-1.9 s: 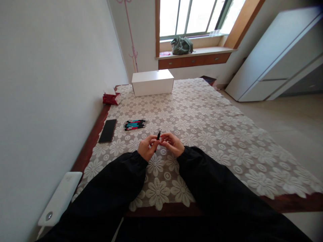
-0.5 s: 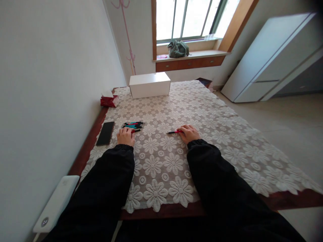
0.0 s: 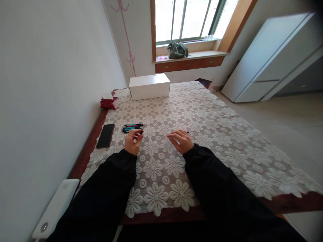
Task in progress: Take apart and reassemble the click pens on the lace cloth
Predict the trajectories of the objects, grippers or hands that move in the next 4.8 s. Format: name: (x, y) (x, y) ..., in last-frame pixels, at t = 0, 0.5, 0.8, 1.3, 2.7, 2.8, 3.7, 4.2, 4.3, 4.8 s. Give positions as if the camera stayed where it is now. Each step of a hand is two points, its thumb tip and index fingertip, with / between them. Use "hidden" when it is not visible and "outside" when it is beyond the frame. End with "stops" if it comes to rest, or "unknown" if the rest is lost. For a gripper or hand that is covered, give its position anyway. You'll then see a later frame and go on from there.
pink click pen (main barrel): (136, 135) (159, 145) (161, 146) (160, 147) (160, 148) (160, 148) (160, 149) (160, 149) (160, 148) (162, 147)
black pen grip section: (141, 132) (152, 145) (154, 146) (153, 146) (154, 148) (153, 147) (153, 148) (154, 149) (152, 148) (151, 147)
left hand: (142, 135)/(142, 132) (157, 148)/(155, 145) (156, 148)/(155, 146) (156, 148)/(155, 147) (157, 150)/(157, 147) (157, 149)/(156, 149) (158, 151)/(156, 149) (158, 151)/(156, 149) (157, 149)/(156, 150) (156, 148)/(156, 148)
right hand: (170, 139)/(168, 138) (163, 148)/(161, 147) stops

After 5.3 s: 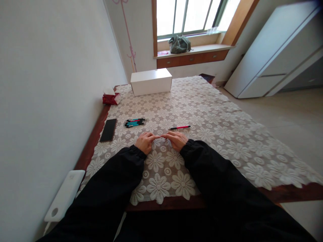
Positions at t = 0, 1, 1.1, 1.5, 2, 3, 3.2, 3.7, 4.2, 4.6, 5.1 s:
thin white ink refill: (159, 139) (160, 137) (160, 137) (160, 137) (158, 140) (162, 142) (163, 142) (163, 144) (164, 145) stops
left hand: (151, 141)/(160, 138) (151, 139)/(155, 137) (151, 139)/(156, 137) (150, 140)/(159, 135) (153, 137)/(155, 138) (155, 144)/(156, 144) (156, 145)/(157, 144) (159, 146)/(157, 146) (158, 147)/(158, 147) (156, 143)/(157, 143) (150, 140)/(152, 136)

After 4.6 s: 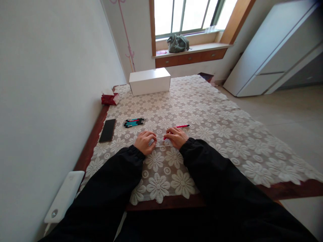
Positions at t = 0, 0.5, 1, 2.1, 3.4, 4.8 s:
left hand: (155, 143)/(156, 142) (149, 140)/(151, 136) (150, 139)/(153, 138) (157, 148)/(157, 146) (151, 141)/(154, 139) (156, 142)/(158, 141)

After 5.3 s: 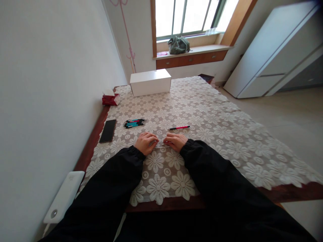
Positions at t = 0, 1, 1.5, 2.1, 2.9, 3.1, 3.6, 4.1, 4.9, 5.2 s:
pink click pen (main barrel): (166, 142) (164, 142) (163, 140) (163, 142) (163, 142) (163, 143) (165, 138) (170, 142) (169, 135) (168, 135)
right hand: (165, 143)/(164, 144) (162, 144)/(161, 143) (165, 144)/(156, 135) (162, 143)/(161, 141) (161, 143)/(160, 142) (162, 144)/(160, 142) (165, 137)/(161, 134) (168, 133)/(168, 131) (168, 135)/(164, 134) (168, 135)/(163, 135)

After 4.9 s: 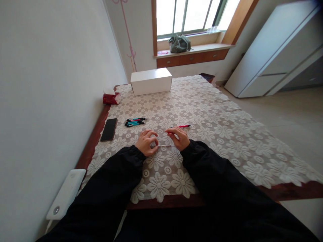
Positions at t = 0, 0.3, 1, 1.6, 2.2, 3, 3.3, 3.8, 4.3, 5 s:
pink click pen (main barrel): (170, 134) (169, 134) (169, 135) (168, 135) (166, 139) (164, 139) (163, 140) (164, 141) (169, 135) (169, 134)
thin white ink refill: (164, 145) (163, 143) (160, 136) (160, 136) (161, 139) hidden hidden hidden (164, 128) (161, 133)
left hand: (157, 147)/(157, 146) (157, 145)/(157, 145) (153, 138)/(154, 139) (152, 138)/(154, 139) (158, 141)/(160, 140) (158, 140)/(159, 139) (158, 140)/(158, 138) (160, 143)/(158, 137) (155, 141)/(156, 135) (155, 136)/(154, 132)
right hand: (169, 134)/(165, 133) (169, 134)/(163, 133) (169, 135)/(166, 134) (168, 137)/(165, 136) (163, 141)/(163, 139) (164, 141)/(160, 139) (164, 142)/(158, 139) (164, 143)/(160, 142) (169, 135)/(166, 132) (168, 134)/(165, 134)

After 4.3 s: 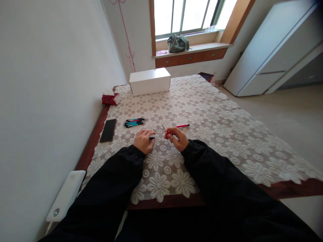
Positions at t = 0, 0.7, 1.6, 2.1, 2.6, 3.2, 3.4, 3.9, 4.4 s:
pink click pen (main barrel): (169, 135) (168, 134) (168, 133) (168, 134) (168, 134) (165, 138) (164, 139) stops
thin white ink refill: (164, 128) (160, 133) (161, 133) (160, 134) (160, 134) hidden hidden hidden hidden
right hand: (168, 135)/(166, 132) (167, 134)/(164, 134) (167, 134)/(164, 135) (167, 134)/(164, 135) (167, 134)/(164, 135) (163, 140)/(162, 139) stops

